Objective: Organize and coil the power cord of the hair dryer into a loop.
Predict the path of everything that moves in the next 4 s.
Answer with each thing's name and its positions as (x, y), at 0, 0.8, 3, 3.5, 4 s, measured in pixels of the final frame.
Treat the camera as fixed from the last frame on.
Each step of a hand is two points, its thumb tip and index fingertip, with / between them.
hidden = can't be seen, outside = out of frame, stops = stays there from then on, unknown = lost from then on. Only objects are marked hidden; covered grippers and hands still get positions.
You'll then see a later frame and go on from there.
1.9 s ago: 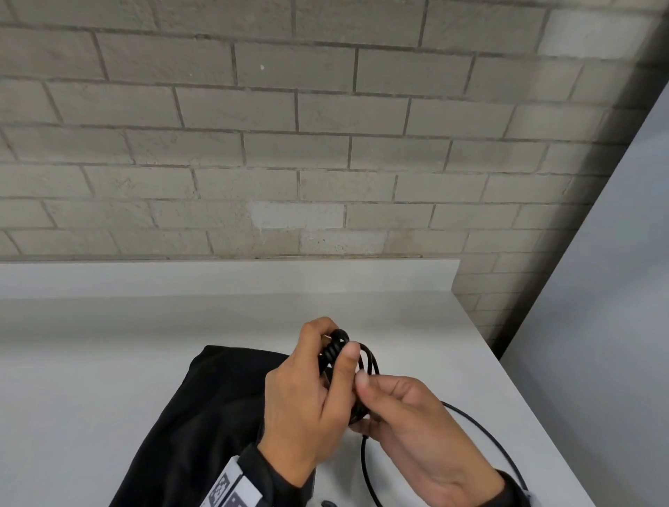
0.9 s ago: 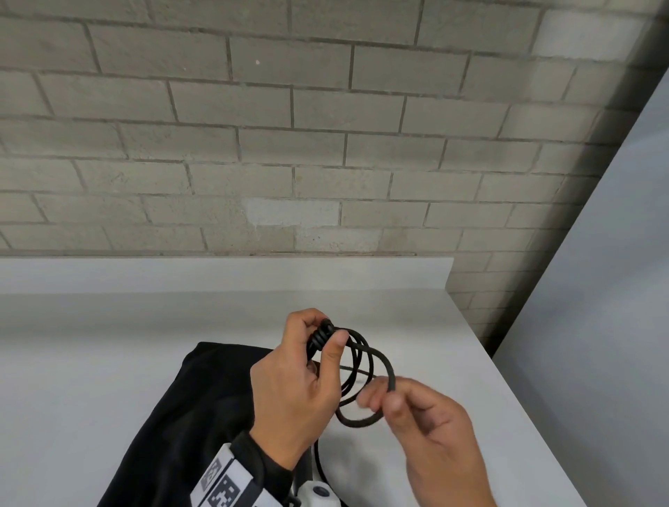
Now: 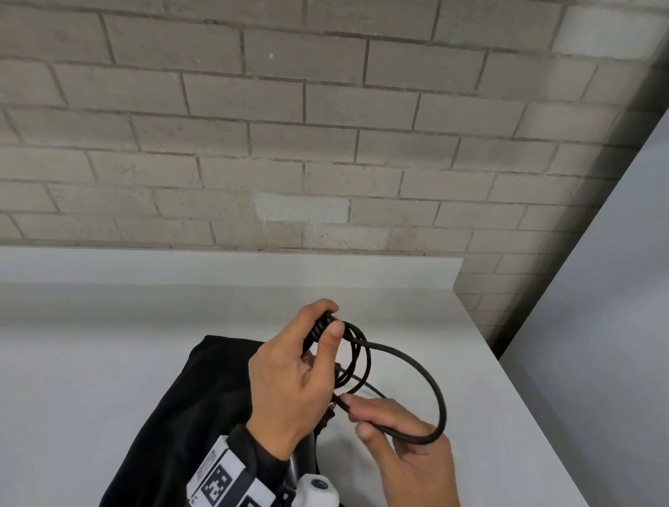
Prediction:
black power cord: (350, 353) (346, 361) (339, 361) (344, 364) (331, 360)
black hair dryer: (304, 455) (298, 453) (298, 436) (303, 450) (291, 436)
left hand: (338, 325)/(338, 312) (329, 330)/(332, 316) (319, 329)/(324, 318) (334, 339)/(337, 326) (308, 330)/(315, 320)
right hand: (355, 429)/(348, 412) (469, 449)/(474, 427) unknown

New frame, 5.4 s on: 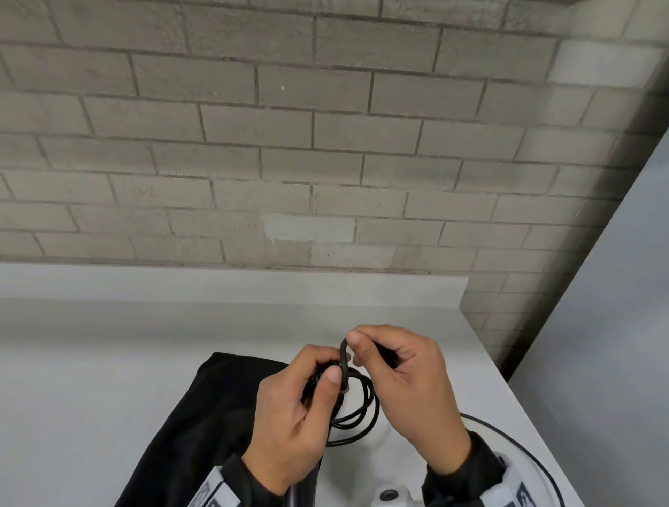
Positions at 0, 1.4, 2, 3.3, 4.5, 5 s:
black power cord: (350, 397) (336, 391) (340, 386) (351, 378) (324, 357) (320, 354)
black hair dryer: (303, 489) (304, 480) (308, 477) (305, 467) (296, 441) (293, 443)
left hand: (336, 370)/(350, 364) (330, 376)/(328, 358) (331, 361)/(336, 354) (332, 346)/(334, 345) (305, 326)/(308, 328) (297, 328)/(302, 328)
right hand: (352, 337)/(344, 353) (337, 397)/(329, 387) (328, 403)/(330, 387) (430, 474)/(429, 475) (311, 455)/(301, 427) (368, 480)/(353, 491)

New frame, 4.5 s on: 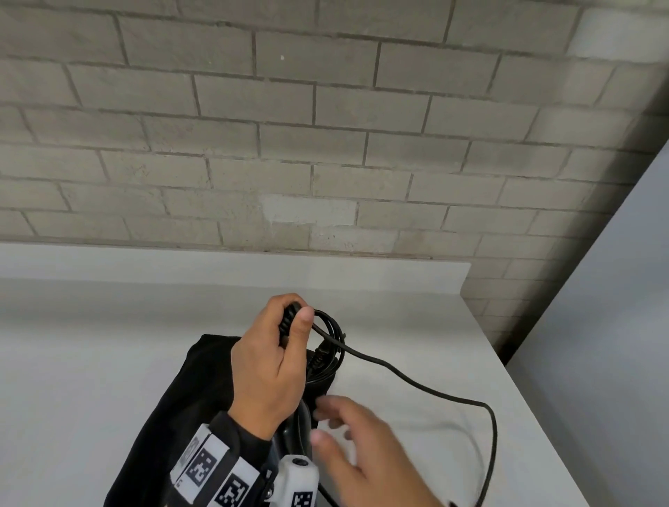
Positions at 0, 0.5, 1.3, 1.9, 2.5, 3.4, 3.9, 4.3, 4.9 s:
black power cord: (325, 343) (320, 340) (333, 355) (334, 377) (331, 387) (319, 380) (328, 369) (327, 363) (318, 333)
black hair dryer: (296, 429) (293, 430) (293, 449) (288, 465) (287, 475) (282, 476) (286, 474) (285, 446) (305, 438)
left hand: (306, 312)/(309, 313) (296, 314)/(302, 313) (316, 332)/(318, 318) (323, 352)/(333, 332) (332, 363)/(331, 339) (303, 351)/(312, 335) (330, 349)/(332, 350) (321, 335)/(324, 331) (300, 317)/(313, 319)
right hand: (310, 442)/(301, 413) (368, 467)/(353, 478) (344, 390)/(347, 380) (344, 326)/(338, 336) (335, 324)/(324, 346) (332, 367)/(311, 349) (339, 375)/(329, 375) (337, 354)/(325, 333) (325, 340)/(323, 337)

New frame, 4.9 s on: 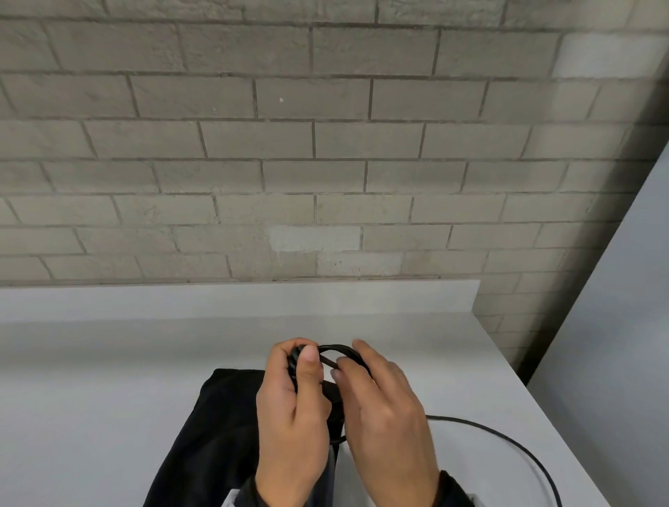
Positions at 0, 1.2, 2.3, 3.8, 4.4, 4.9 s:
black power cord: (330, 368) hidden hidden (329, 376) (332, 375) (387, 396)

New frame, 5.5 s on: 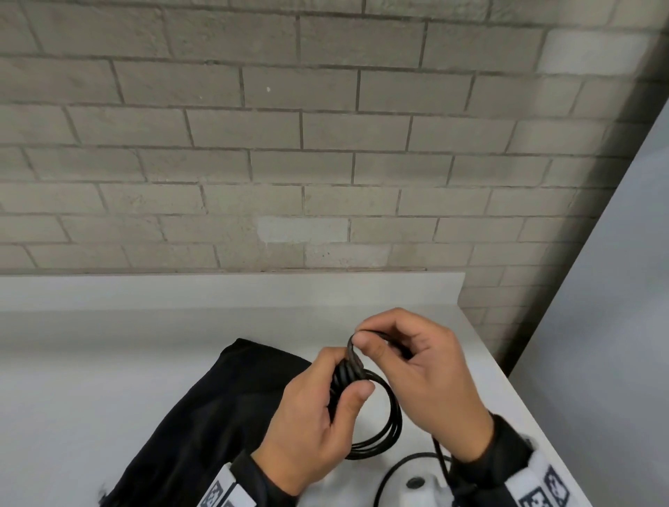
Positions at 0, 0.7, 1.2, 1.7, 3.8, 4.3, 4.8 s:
black power cord: (364, 402) (344, 392) (347, 391) (341, 385) (285, 348) (318, 358) (317, 364)
black hair dryer: hidden hidden hidden hidden (276, 431) (291, 446) (286, 454)
left hand: (371, 383)/(363, 370) (331, 371)/(337, 368) (330, 371)/(340, 345) (325, 362)/(332, 357) (252, 321)/(259, 324) (297, 334)/(302, 336) (304, 345)/(312, 347)
right hand: (355, 338)/(357, 339) (346, 375)/(340, 371) (351, 397)/(348, 401) (352, 389)/(351, 386) unknown

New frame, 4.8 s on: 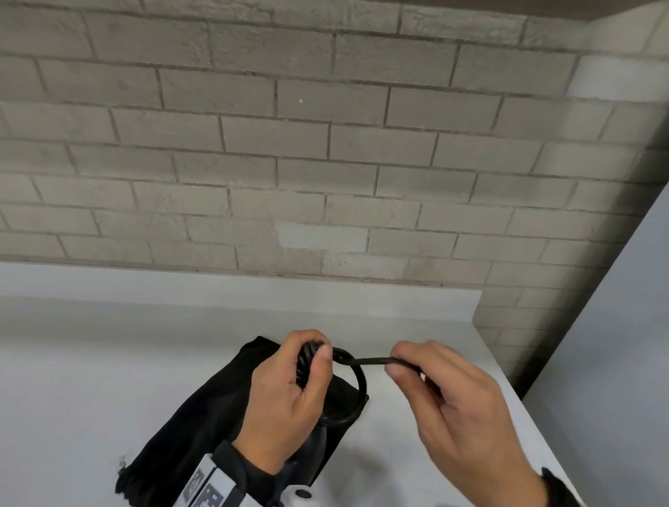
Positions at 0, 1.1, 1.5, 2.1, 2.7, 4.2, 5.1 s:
black power cord: (340, 371) (349, 399) (355, 398) (361, 404) (372, 410) (353, 383) (349, 384)
black hair dryer: (305, 458) hidden hidden hidden hidden (319, 452) (311, 447)
left hand: (327, 351)/(334, 353) (353, 380)/(347, 373) (360, 383)/(358, 364) (370, 390)/(377, 371) (378, 392)/(372, 383) (352, 346)/(344, 349) (345, 338)/(340, 352)
right hand: (390, 368)/(387, 371) (359, 388)/(345, 370) (361, 392)/(361, 414) (374, 384)/(364, 390) (361, 405)/(361, 392) (387, 379)/(372, 407) (479, 450)/(481, 461)

